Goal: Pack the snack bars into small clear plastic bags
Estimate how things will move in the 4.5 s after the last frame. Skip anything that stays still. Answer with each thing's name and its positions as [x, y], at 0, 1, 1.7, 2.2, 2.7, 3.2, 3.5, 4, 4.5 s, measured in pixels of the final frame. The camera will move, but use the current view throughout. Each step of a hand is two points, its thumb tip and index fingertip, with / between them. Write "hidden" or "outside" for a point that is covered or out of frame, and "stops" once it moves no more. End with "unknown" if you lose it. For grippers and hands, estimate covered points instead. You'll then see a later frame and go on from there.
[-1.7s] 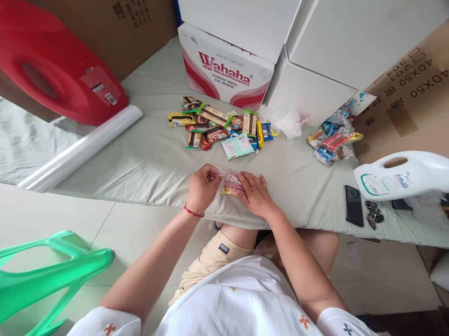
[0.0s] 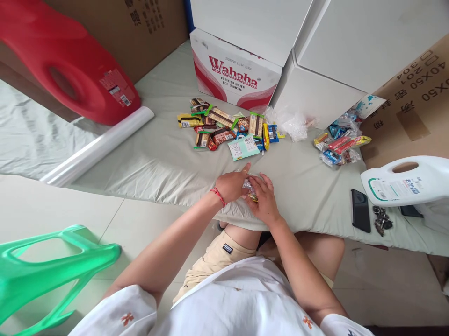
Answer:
red and yellow snack bars in clear plastic: [250, 189] [249, 191] [252, 191] [253, 194] [250, 191] [245, 191] [243, 190] [255, 186] [244, 207]
left hand: [246, 189]/[251, 166] [252, 188]/[254, 179] [256, 193]/[258, 179] [258, 202]/[257, 180] [249, 207]/[257, 189] [251, 213]/[258, 195] [247, 217]/[257, 200] [237, 218]/[242, 207] [251, 197]/[257, 197]
right hand: [243, 195]/[247, 178] [244, 199]/[254, 178] [257, 201]/[258, 177] [255, 207]/[258, 187] [257, 209]/[254, 192] [258, 205]/[251, 186] [252, 200]/[247, 182] [265, 190]/[253, 180] [257, 212]/[247, 205]

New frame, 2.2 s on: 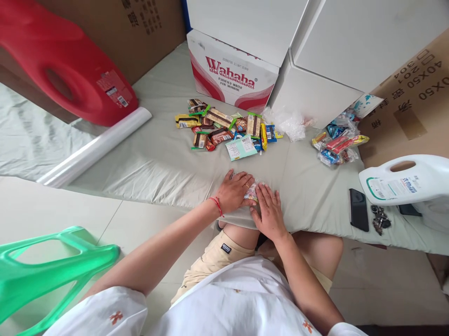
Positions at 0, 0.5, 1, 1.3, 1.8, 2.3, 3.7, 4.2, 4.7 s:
red and yellow snack bars in clear plastic: [251, 194] [248, 192] [244, 192] [241, 191] [253, 187] [242, 207] [313, 132] stops
left hand: [256, 203]/[255, 181] [247, 208]/[254, 189] [249, 214]/[256, 195] [245, 218]/[255, 200] [235, 218]/[240, 207] [248, 197]/[255, 197] [216, 194]/[223, 192] [263, 182]/[269, 187] [262, 182]/[267, 186]
right hand: [253, 207]/[255, 187] [255, 209]/[252, 192] [256, 205]/[248, 186] [250, 201]/[244, 182] [262, 190]/[251, 181] [254, 212]/[244, 206] [298, 175]/[297, 178] [303, 144]/[301, 144] [306, 126]/[306, 125]

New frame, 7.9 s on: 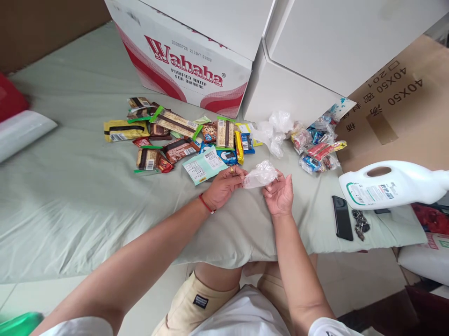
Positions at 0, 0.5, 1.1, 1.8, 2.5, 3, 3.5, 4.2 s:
clear plastic bag: [260, 175] [254, 187] [255, 178] [254, 179] [262, 183] [263, 194] [262, 198] [273, 195]
left hand: [248, 178]/[243, 179] [253, 185]/[247, 174] [246, 182]/[239, 169] [243, 173]/[240, 173] [235, 168]/[231, 168] [236, 166]/[230, 169] [236, 168]/[231, 169] [243, 173]/[243, 185]
right hand: [285, 174]/[275, 175] [265, 178]/[267, 181] [275, 178]/[277, 181] [273, 181]/[272, 182] [288, 210]/[290, 210] [306, 223]/[305, 221] [277, 185]/[282, 184] [255, 222]/[252, 224]

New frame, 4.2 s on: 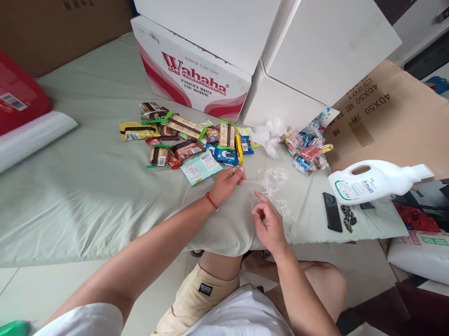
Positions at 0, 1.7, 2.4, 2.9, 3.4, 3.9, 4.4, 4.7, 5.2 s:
clear plastic bag: [270, 189] [264, 186] [264, 187] [269, 190] [267, 193] [264, 193] [260, 193] [264, 195] [261, 205]
yellow and white snack packet: [245, 133] [245, 133] [245, 133] [245, 133] [245, 133] [245, 133] [246, 133] [262, 147] [267, 193]
left hand: [245, 168]/[244, 180] [239, 169]/[235, 176] [240, 177]/[240, 175] [251, 185]/[251, 185] [247, 193]/[242, 181] [243, 217]/[244, 181] [242, 219]/[245, 183] stops

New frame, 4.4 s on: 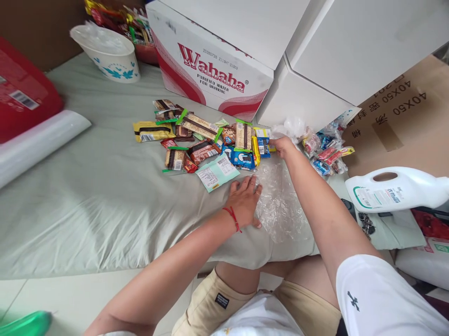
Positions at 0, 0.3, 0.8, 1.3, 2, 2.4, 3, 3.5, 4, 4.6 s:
clear plastic bag: [279, 200] [284, 203] [281, 214] [295, 205] [294, 201] [291, 212] [293, 218] [290, 212] [283, 207] [282, 206]
yellow and white snack packet: [264, 134] [284, 151] [290, 202] [293, 209] [284, 201] [283, 210] stops
left hand: [258, 226]/[261, 187] [258, 228]/[262, 187] [256, 228]/[261, 188] [249, 188]/[247, 183] [264, 181]/[275, 181] [256, 200]/[253, 204] [256, 215]/[250, 218] [258, 197]/[249, 201] [252, 179]/[248, 178] [274, 206]/[280, 204]
right hand: [262, 135]/[267, 138] [283, 148]/[292, 152] [295, 198]/[295, 202] [287, 225]/[297, 213] [271, 201]/[271, 188] [289, 236]/[288, 238] [311, 255]/[313, 261] [312, 236]/[309, 238] [301, 206]/[302, 210] [289, 185]/[292, 176]

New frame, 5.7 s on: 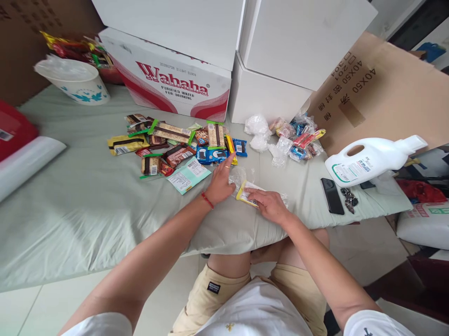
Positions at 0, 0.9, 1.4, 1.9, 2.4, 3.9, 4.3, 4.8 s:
clear plastic bag: [254, 190] [251, 193] [252, 192] [256, 194] [261, 200] [251, 191] [253, 191] [249, 194]
left hand: [232, 183]/[237, 155] [227, 171]/[225, 181] [226, 186]/[226, 185] [240, 185]/[244, 194] [246, 196]/[253, 196] [239, 190]/[251, 174] [248, 187]/[255, 185] [250, 197]/[251, 181]
right hand: [260, 202]/[245, 202] [249, 213]/[240, 203] [247, 212]/[239, 201] [242, 207]/[232, 196] [286, 180]/[283, 183] [235, 204]/[240, 186] [230, 219]/[233, 199] [256, 205]/[249, 192]

